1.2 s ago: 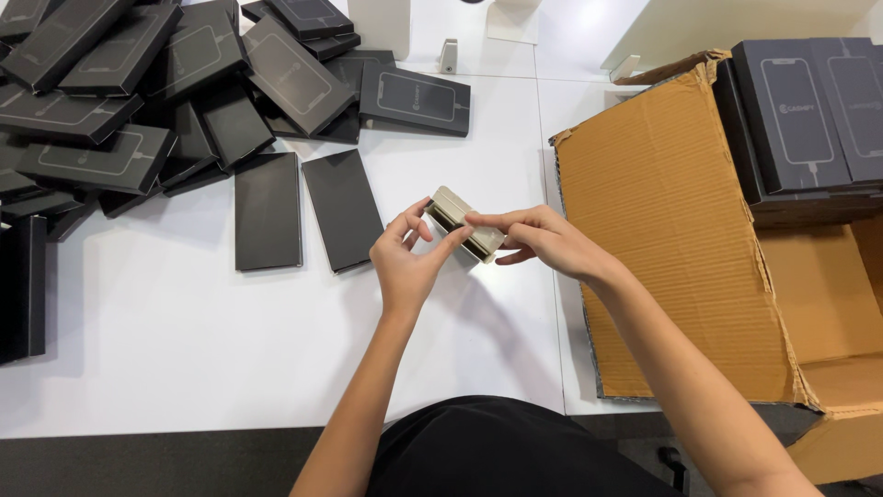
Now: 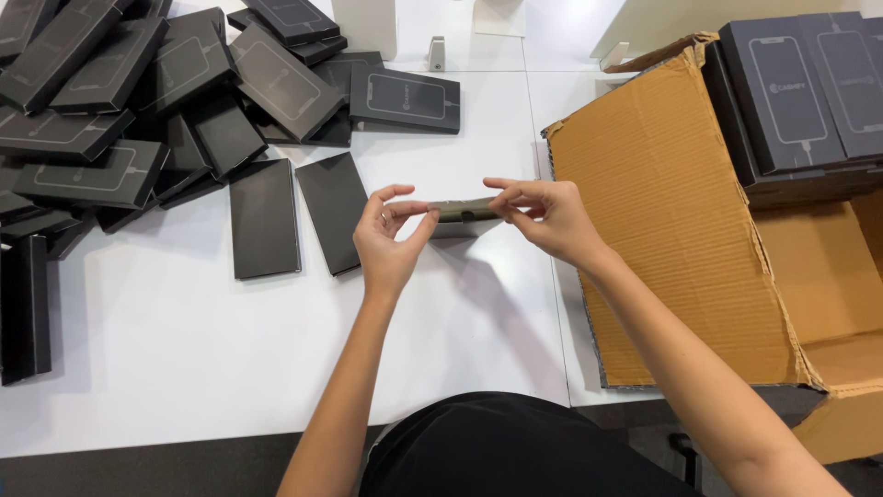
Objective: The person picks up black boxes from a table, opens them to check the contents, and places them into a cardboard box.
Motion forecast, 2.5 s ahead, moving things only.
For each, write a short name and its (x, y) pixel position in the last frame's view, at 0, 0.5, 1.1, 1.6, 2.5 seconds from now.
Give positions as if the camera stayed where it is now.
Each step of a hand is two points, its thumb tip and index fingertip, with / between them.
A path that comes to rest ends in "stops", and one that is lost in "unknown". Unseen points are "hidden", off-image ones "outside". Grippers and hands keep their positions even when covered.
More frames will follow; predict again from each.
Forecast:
left hand: (434, 214)/(415, 192) (440, 202)/(438, 192) (440, 206)/(439, 193) stops
right hand: (508, 210)/(495, 208) (503, 197)/(487, 186) (493, 201)/(484, 189) (485, 216)/(485, 198) (482, 210)/(488, 202)

